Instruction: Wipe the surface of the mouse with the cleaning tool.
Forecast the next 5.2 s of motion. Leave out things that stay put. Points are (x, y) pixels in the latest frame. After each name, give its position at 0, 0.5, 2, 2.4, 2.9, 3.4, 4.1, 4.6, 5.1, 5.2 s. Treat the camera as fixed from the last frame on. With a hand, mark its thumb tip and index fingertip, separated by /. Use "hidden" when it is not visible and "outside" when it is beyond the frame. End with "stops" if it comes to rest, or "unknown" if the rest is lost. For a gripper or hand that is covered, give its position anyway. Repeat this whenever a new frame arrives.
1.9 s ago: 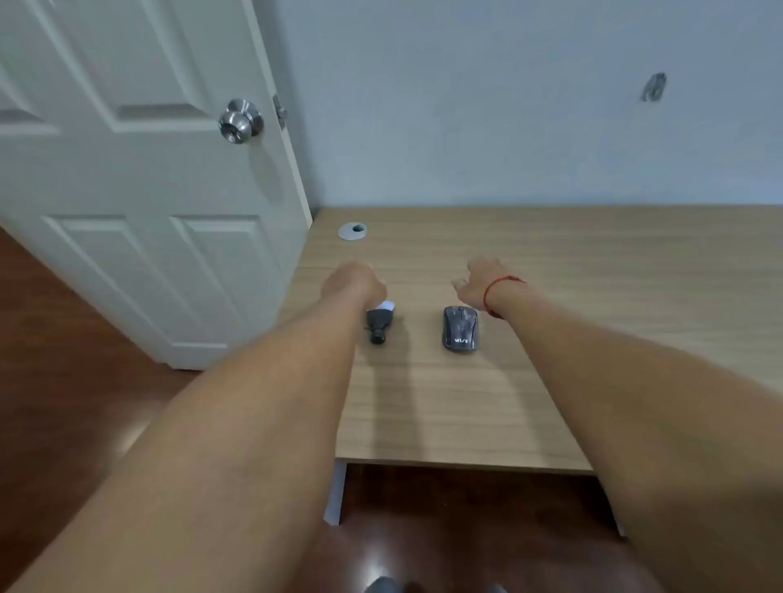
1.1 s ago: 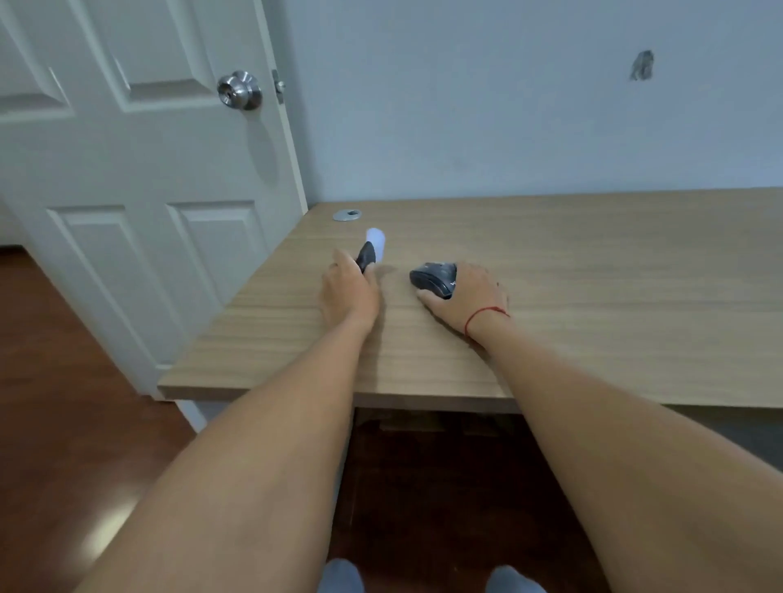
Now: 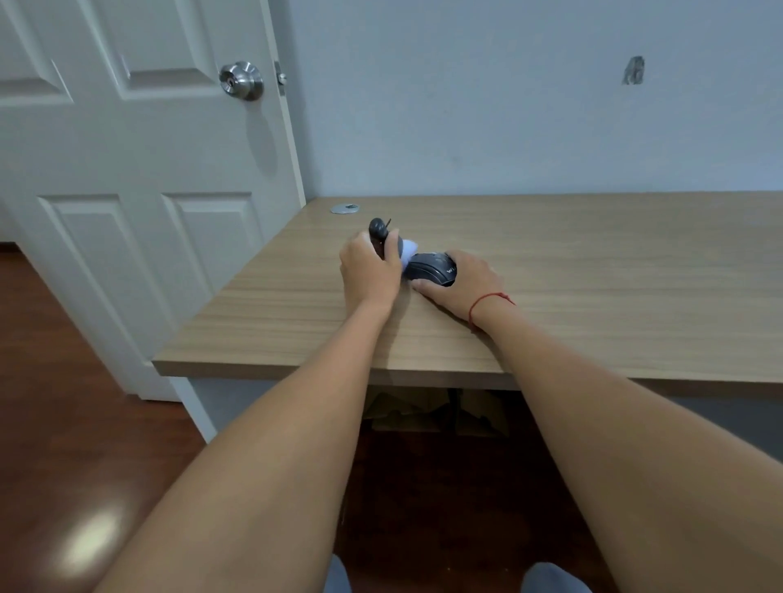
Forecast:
black-handled cleaning brush with white bristles: (391, 243) (389, 242) (396, 253) (397, 249) (400, 253) (402, 260) (407, 261) (398, 237) (389, 246) (384, 243)
left hand: (390, 227)/(382, 247) (392, 229)/(384, 249) (400, 240)/(389, 258) (398, 237)/(389, 256) (399, 235)/(389, 259) (404, 241)/(394, 261) (402, 242)/(394, 263) (400, 225)/(389, 239) (394, 233)/(382, 248) (386, 230)/(375, 244)
right hand: (413, 282)/(434, 273) (413, 282)/(435, 272) (415, 280)/(436, 269) (432, 265)/(441, 283) (430, 262)/(440, 281) (431, 262)/(438, 280) (432, 263)/(436, 280) (411, 278)/(436, 277) (420, 287)/(433, 256) (420, 288)/(432, 251)

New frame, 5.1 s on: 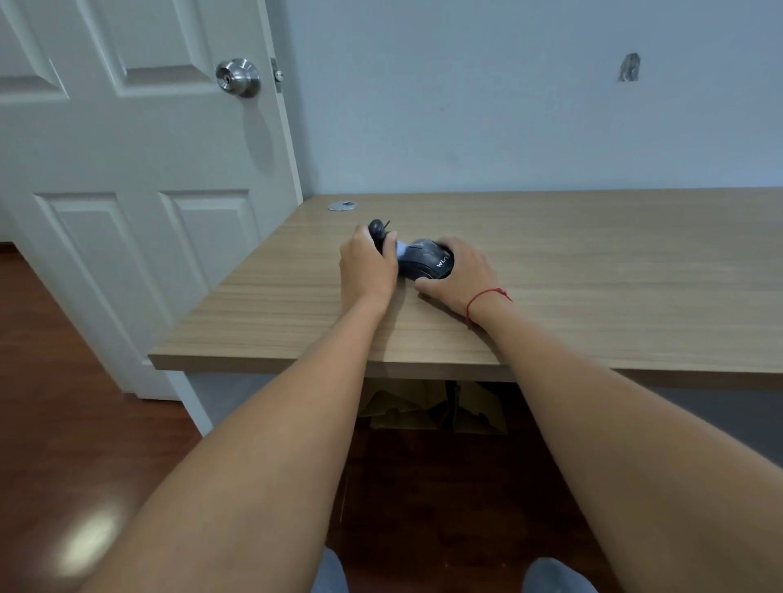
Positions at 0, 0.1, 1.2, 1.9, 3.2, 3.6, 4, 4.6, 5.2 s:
black-handled cleaning brush with white bristles: (385, 240) (380, 237) (381, 237) (387, 243) (398, 235) (402, 232) (406, 233) (418, 225) (414, 231)
dark gray wireless mouse: (426, 259) (424, 259) (426, 254) (431, 254) (435, 254) (436, 256) stops
left hand: (390, 228)/(378, 242) (382, 224)/(372, 238) (383, 226)/(374, 240) (391, 234)/(382, 249) (399, 228)/(389, 244) (405, 224)/(396, 240) (408, 226)/(395, 235) (419, 222)/(406, 235) (416, 224)/(403, 238)
right hand: (416, 281)/(430, 251) (416, 282)/(428, 246) (426, 282)/(433, 238) (428, 280)/(438, 236) (427, 279)/(440, 236) (423, 277)/(438, 236) (422, 279)/(435, 240) (419, 280)/(432, 241) (419, 279)/(447, 232)

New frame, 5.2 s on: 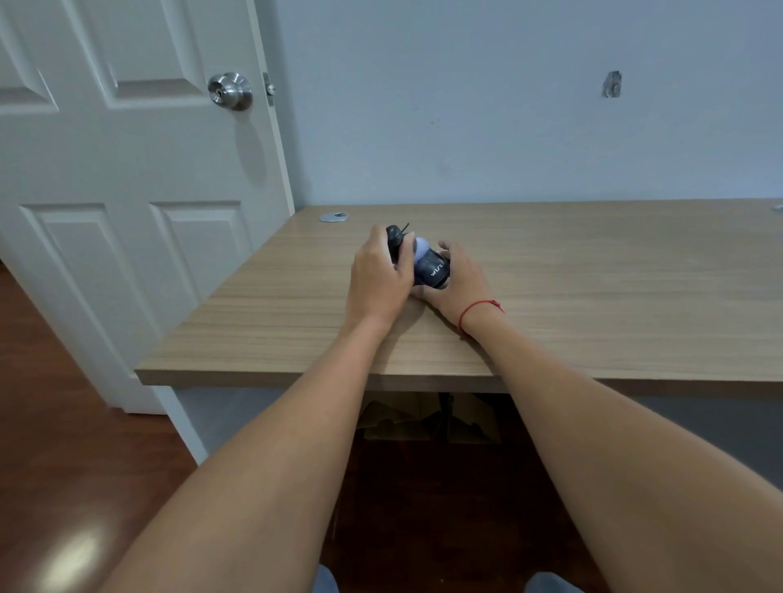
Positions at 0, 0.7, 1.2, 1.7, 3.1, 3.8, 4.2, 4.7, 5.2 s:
black-handled cleaning brush with white bristles: (405, 243) (418, 246) (402, 245) (395, 242) (381, 251) (393, 249) (391, 247) (387, 242) (382, 239)
dark gray wireless mouse: (432, 268) (437, 271) (431, 266) (429, 266) (413, 271) (423, 275) stops
left hand: (407, 236)/(394, 250) (422, 238)/(405, 255) (407, 241)/(393, 254) (398, 235)/(386, 250) (381, 245)/(371, 258) (396, 235)/(384, 256) (393, 231)/(381, 257) (390, 226)/(376, 234) (388, 228)/(381, 242)
right hand: (410, 290)/(438, 243) (410, 288)/(427, 269) (415, 292)/(454, 229) (416, 293)/(444, 236) (403, 283)/(427, 261) (394, 293)/(421, 265) (405, 278)/(436, 254) (412, 284)/(435, 264) (413, 289)/(432, 273)

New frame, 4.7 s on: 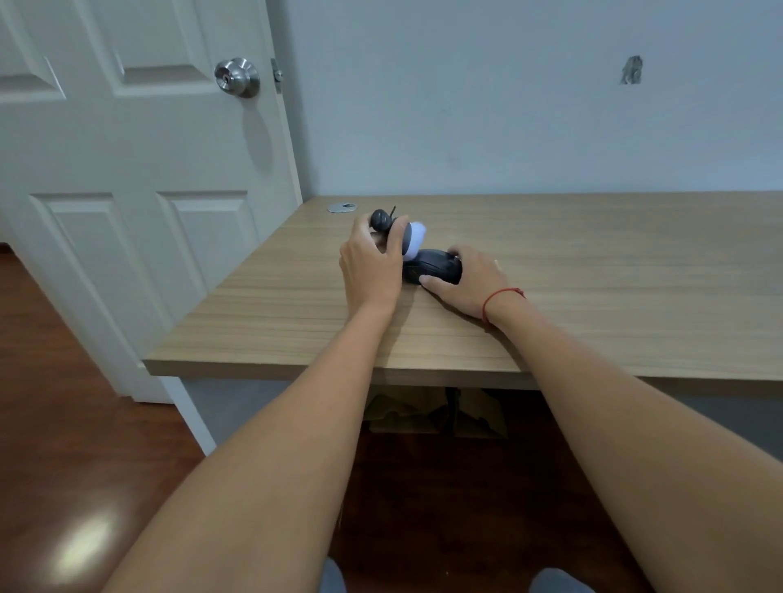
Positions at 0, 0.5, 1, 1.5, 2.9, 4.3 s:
black-handled cleaning brush with white bristles: (398, 232) (393, 229) (392, 243) (422, 237) (392, 244) (394, 238)
dark gray wireless mouse: (433, 267) (434, 265) (439, 263) (449, 261) (438, 263) (439, 259)
left hand: (401, 216)/(386, 224) (399, 218)/(391, 232) (396, 230)/(386, 246) (429, 224)/(413, 237) (391, 226)/(381, 245) (392, 221)/(382, 237)
right hand: (423, 277)/(447, 256) (424, 281)/(443, 265) (423, 285)/(448, 256) (425, 280)/(446, 269) (422, 265)/(438, 268) (426, 254)/(437, 266)

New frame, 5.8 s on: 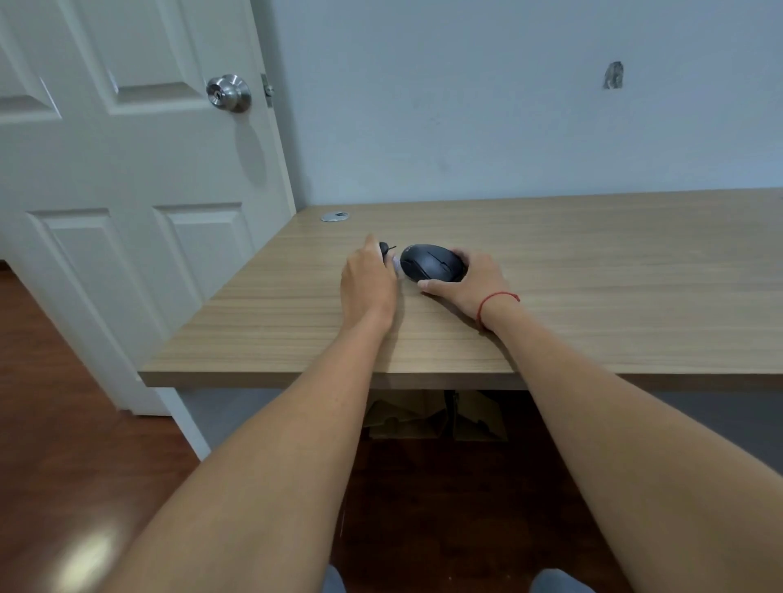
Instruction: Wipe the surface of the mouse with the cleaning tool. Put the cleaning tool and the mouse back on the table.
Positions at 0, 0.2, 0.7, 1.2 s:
dark gray wireless mouse: (433, 264) (441, 264) (458, 266) (454, 267)
left hand: (388, 248)/(381, 256) (389, 261)/(387, 262) (405, 278)/(400, 281) (397, 272)/(396, 289)
right hand: (410, 282)/(433, 260) (425, 280)/(447, 262) (470, 247)/(484, 247) (433, 254)/(461, 254)

